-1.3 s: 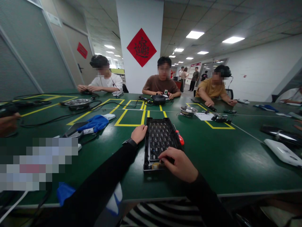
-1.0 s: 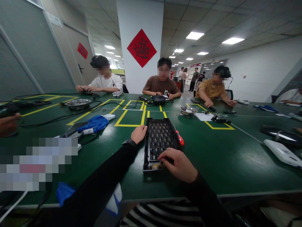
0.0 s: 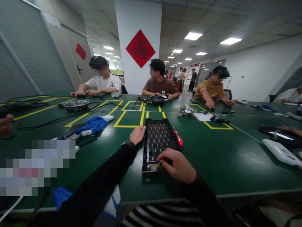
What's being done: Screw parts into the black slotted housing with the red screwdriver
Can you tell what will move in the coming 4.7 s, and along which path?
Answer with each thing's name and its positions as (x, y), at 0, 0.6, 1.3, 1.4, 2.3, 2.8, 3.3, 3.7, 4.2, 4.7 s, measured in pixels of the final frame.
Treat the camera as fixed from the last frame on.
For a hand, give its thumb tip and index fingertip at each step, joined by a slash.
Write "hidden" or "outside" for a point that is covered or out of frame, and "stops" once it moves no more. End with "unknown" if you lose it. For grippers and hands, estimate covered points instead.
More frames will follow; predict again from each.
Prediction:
left hand: (146, 126)/(145, 133) (134, 117)/(138, 124) (139, 120)/(141, 127) (142, 121)/(142, 128) (148, 129)/(144, 133) (147, 128)/(143, 134) (150, 133)/(143, 134) (148, 132)/(143, 134) stops
right hand: (163, 162)/(159, 162) (158, 172)/(154, 170) (114, 214)/(117, 203) (130, 184)/(130, 179) (157, 144)/(157, 143) (157, 145)/(154, 143) (155, 146)/(157, 143) (157, 138)/(157, 136) (154, 153)/(149, 153) (150, 159)/(147, 156)

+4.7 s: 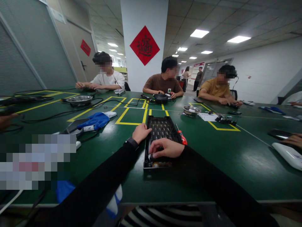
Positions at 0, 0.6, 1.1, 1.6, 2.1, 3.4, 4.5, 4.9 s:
red and black screwdriver: (183, 137) (183, 137) (183, 137) (183, 137) (183, 137) (183, 137) (164, 116) (168, 120)
left hand: (150, 129)/(145, 131) (151, 129)/(146, 131) (151, 129)/(145, 130) (151, 129)/(146, 131) (151, 129)/(145, 130) (151, 129)/(146, 130) (154, 119)/(161, 138) (158, 123)/(169, 135)
right hand: (154, 158)/(150, 155) (154, 160)/(151, 154) (154, 160)/(150, 155) (153, 161)/(150, 155) (153, 162)/(151, 156) (168, 129)/(167, 129) (161, 124)/(156, 124) (166, 126)/(159, 125)

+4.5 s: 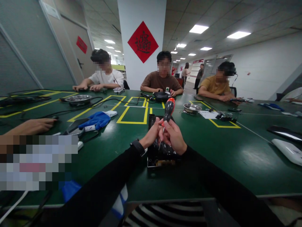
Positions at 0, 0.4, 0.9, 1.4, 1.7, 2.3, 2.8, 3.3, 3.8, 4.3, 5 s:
red and black screwdriver: (168, 115) (171, 120) (171, 119) (170, 119) (170, 120) (169, 119) (171, 117) (171, 118) (168, 121) stops
left hand: (157, 118)/(163, 137) (160, 122)/(171, 134) (162, 118)/(176, 121) (164, 119)/(175, 120) (166, 124)/(174, 123) (162, 122)/(173, 121) (163, 122)/(173, 120) (161, 119)/(173, 120) (164, 122)/(173, 125) (172, 125)/(171, 132) (173, 127)/(171, 133)
right hand: (165, 123)/(159, 123) (169, 125)/(162, 124) (169, 126)/(163, 126) (168, 127)/(163, 130) (167, 131)/(161, 128) (168, 127)/(163, 132) (169, 128)/(162, 129) (166, 134)/(168, 134) (163, 138)/(161, 138) (161, 139)/(162, 142) (160, 143)/(165, 144)

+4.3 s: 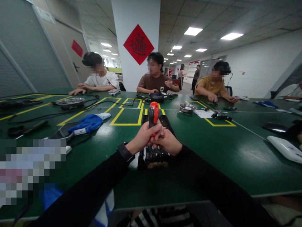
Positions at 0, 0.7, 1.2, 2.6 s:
left hand: (161, 124)/(161, 131) (162, 126)/(161, 133) (164, 128)/(161, 134) (164, 129)/(160, 132)
right hand: (151, 140)/(153, 143) (150, 143)/(155, 145) (150, 144)/(156, 145) (151, 147)/(156, 147)

